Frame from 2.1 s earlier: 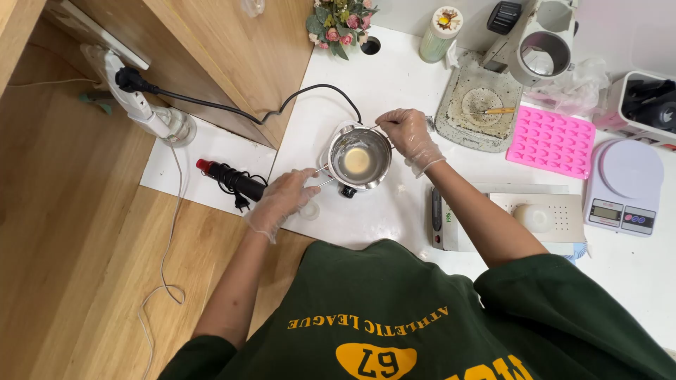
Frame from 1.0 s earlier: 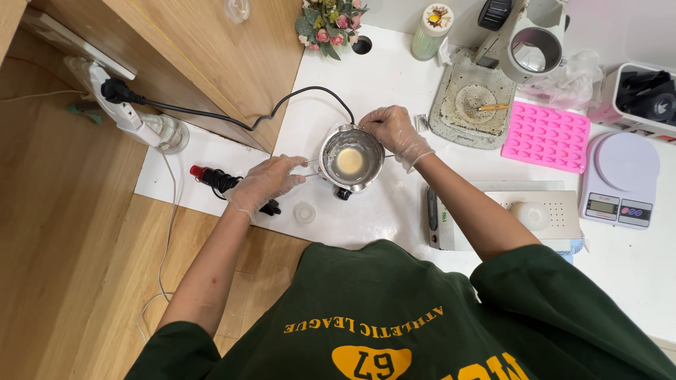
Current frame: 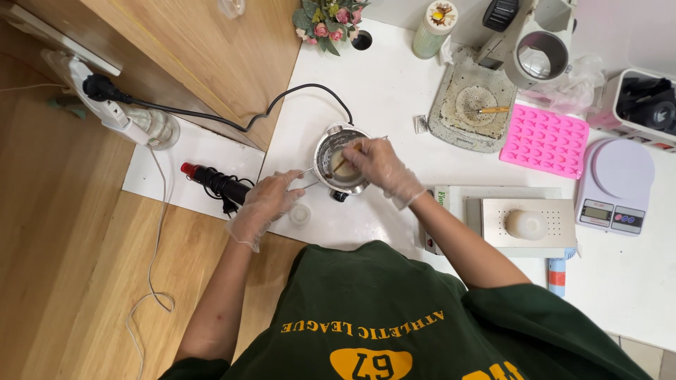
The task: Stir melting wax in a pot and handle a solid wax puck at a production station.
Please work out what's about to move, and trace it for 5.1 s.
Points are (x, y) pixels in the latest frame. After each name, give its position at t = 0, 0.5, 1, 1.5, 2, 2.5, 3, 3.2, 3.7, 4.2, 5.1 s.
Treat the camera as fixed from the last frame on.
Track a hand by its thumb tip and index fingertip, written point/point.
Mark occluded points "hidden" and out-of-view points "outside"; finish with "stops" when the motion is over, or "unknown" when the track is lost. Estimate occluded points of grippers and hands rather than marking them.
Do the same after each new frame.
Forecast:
small gold stirring spoon: (344, 160) (344, 184) (343, 184) (344, 180) (346, 172) (349, 166) (359, 159) (361, 157) (361, 154) (375, 152) (361, 139)
left hand: (302, 192)/(300, 175) (303, 199)/(298, 182) (304, 199)/(299, 183) (306, 200)/(301, 185) (306, 199)/(302, 186) (307, 198)/(302, 184) (307, 200)/(301, 186) (308, 200)/(300, 189) (312, 200)/(305, 188) (317, 207)/(303, 197) (323, 199)/(317, 208)
right hand: (344, 154)/(342, 156) (354, 184)/(349, 182) (351, 190)/(350, 185) (349, 186)/(346, 180) (351, 180)/(347, 173) (353, 172)/(350, 166) (363, 165)/(361, 160) (367, 163)/(366, 159) (367, 159)/(364, 155) (386, 155)/(381, 150) (375, 138)/(380, 132)

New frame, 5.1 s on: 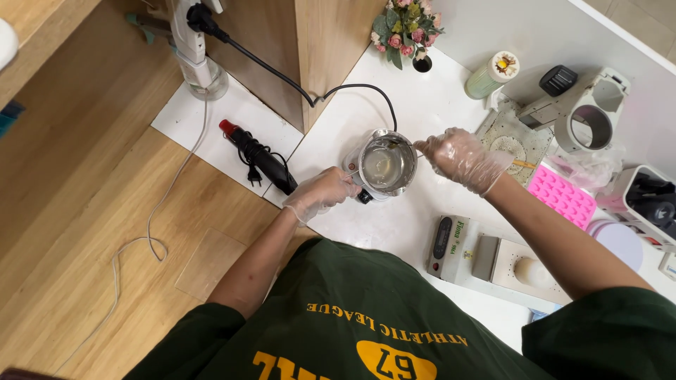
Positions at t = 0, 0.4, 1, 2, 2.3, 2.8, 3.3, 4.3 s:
small gold stirring spoon: (410, 146) (407, 149) (415, 157) (405, 185) (399, 190) (384, 181) (413, 156) (414, 162)
right hand: (424, 149)/(429, 145) (423, 158)/(421, 148) (437, 168)/(434, 164) (420, 187)/(414, 186) (405, 193)/(408, 196) (393, 191)/(388, 189) (434, 169)/(419, 156) (427, 170)/(432, 171)

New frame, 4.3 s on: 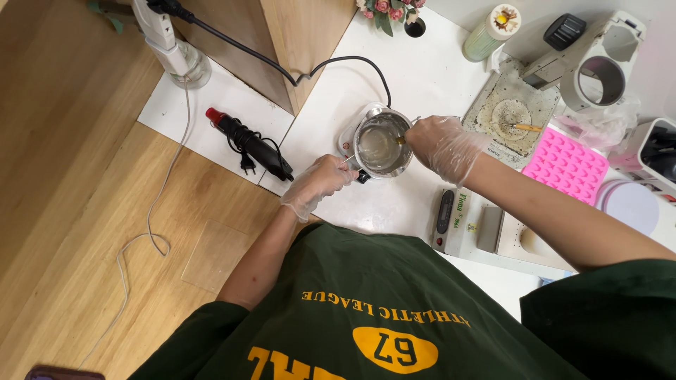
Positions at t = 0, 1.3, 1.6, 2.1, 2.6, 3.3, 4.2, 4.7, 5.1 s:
small gold stirring spoon: (407, 139) (388, 170) (381, 161) (402, 138) (400, 130) (387, 121) (396, 128) (396, 145) (406, 132)
left hand: (358, 174)/(346, 184) (356, 174)/(348, 184) (353, 172)/(345, 182) (350, 165)/(333, 156) (340, 161)/(335, 139) (340, 157)/(338, 134) (340, 158)/(337, 136) (345, 161)/(338, 140) (345, 161)/(338, 141)
right hand: (420, 146)/(426, 147) (402, 173)/(396, 174) (383, 166)/(379, 166) (414, 152)/(411, 142) (419, 145)/(424, 129) (404, 127)/(409, 118) (403, 131)/(406, 127) (399, 150)/(404, 145) (415, 127)/(420, 132)

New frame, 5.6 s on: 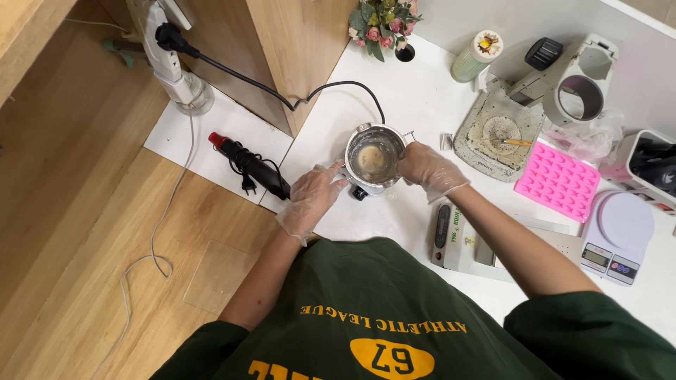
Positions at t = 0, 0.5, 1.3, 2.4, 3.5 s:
left hand: (346, 184)/(339, 163) (346, 183)/(339, 164) (347, 184)/(339, 164) (313, 216)/(293, 191) (334, 191)/(332, 170)
right hand: (396, 168)/(407, 178) (409, 169)/(405, 169) (397, 162)/(402, 160) (426, 154)/(421, 154) (416, 149)/(411, 151)

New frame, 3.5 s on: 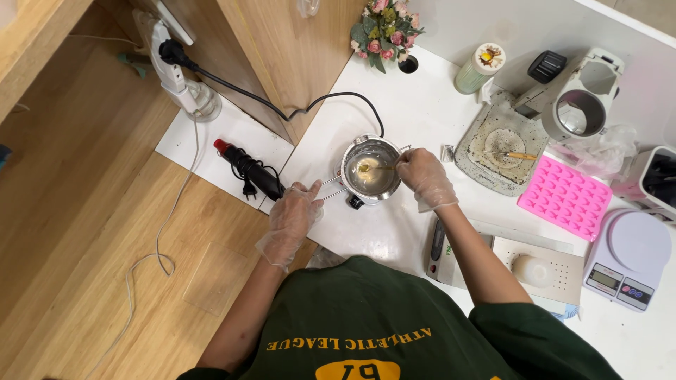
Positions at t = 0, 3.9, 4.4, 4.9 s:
small gold stirring spoon: (384, 167) (385, 182) stops
left hand: (320, 204)/(320, 184) (263, 267)/(255, 252) unknown

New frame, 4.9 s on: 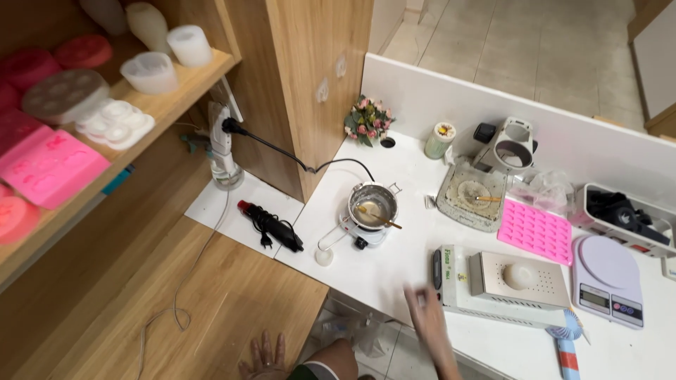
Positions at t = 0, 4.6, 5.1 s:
small gold stirring spoon: (383, 218) (392, 230) (397, 229)
right hand: (408, 293)/(417, 300) (403, 223)/(408, 231) (402, 222)/(408, 229)

